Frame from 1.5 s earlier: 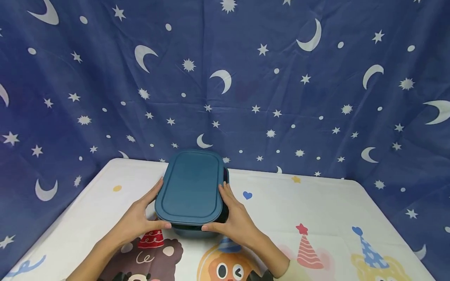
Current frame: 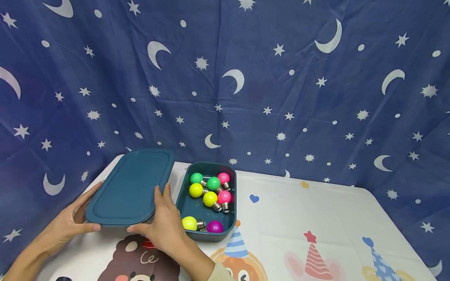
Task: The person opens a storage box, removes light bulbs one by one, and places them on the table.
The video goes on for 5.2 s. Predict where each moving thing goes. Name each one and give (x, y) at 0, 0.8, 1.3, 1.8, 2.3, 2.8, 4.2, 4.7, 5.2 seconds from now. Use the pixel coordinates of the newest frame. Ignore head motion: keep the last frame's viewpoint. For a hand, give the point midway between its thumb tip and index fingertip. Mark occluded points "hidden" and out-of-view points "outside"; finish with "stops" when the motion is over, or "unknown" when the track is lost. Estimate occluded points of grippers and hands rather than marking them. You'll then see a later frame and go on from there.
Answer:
teal box lid: (132, 187) (130, 201) stops
left hand: (101, 204) (99, 214) (101, 217) (101, 217) (103, 215) (107, 207) (182, 204) stops
right hand: (143, 205) (138, 218) (138, 225) (137, 225) (137, 225) (137, 213) (198, 184) (195, 189) (190, 194)

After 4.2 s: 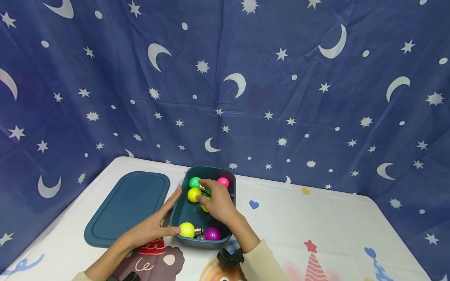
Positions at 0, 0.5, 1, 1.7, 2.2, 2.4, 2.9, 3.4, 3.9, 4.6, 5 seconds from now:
yellow light bulb: (194, 195) (194, 196) (190, 200) (194, 193) (205, 185) (214, 181) (239, 176) (250, 186) (252, 189) stops
right hand: (197, 189) (193, 193) (188, 199) (193, 192) (204, 184) (213, 180) (238, 175) (250, 183) (251, 187) (253, 185) (255, 177)

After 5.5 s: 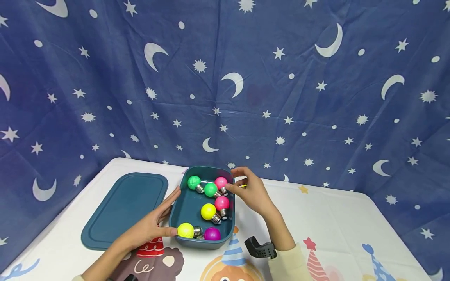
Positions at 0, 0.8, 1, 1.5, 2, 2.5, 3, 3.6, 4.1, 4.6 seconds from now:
yellow light bulb: (186, 230) (186, 230) (186, 230) (185, 223) (186, 216) (185, 218) (195, 199) (233, 176) (254, 172) (264, 177)
right hand: (228, 179) (188, 215) (186, 220) (186, 221) (184, 213) (183, 215) (193, 198) (232, 177) (253, 172) (263, 176)

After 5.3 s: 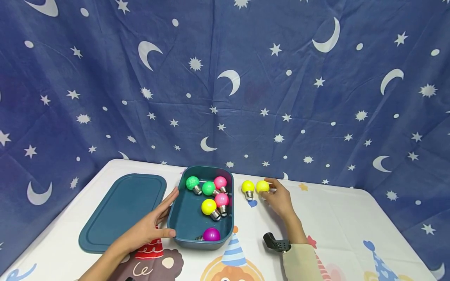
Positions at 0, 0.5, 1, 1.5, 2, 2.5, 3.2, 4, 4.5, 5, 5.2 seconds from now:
purple light bulb: (212, 235) (212, 235) (212, 235) (212, 235) (212, 235) (212, 235) (193, 221) (183, 218) stops
right hand: (263, 186) (264, 186) (265, 176) (240, 176) (217, 190) (206, 203) (203, 203) (191, 212) (185, 215) (180, 215) (179, 215)

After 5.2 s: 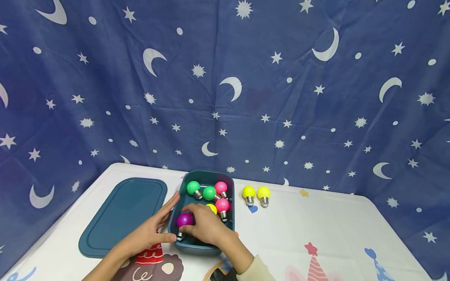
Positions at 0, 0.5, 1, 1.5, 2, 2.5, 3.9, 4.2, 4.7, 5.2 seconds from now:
purple light bulb: (185, 222) (186, 219) (185, 219) (188, 212) (205, 194) (222, 186) (275, 180) (280, 186) (279, 195) (278, 196)
right hand: (179, 220) (182, 216) (181, 216) (182, 209) (202, 191) (220, 183) (272, 176) (279, 182) (279, 192) (277, 192)

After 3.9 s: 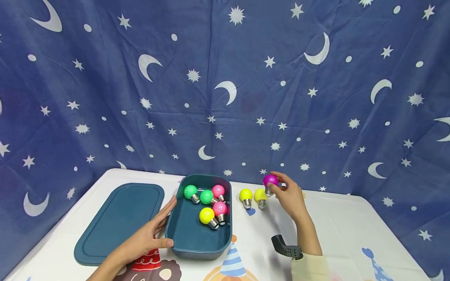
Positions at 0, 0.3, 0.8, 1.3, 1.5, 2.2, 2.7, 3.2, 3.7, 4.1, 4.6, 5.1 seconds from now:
purple light bulb: (271, 182) (276, 188) (276, 197) stops
right hand: (268, 178) (275, 184) (276, 194) (274, 194) (273, 194) (274, 194) (279, 188) (272, 177) (243, 179) (218, 190) (203, 208) (199, 217)

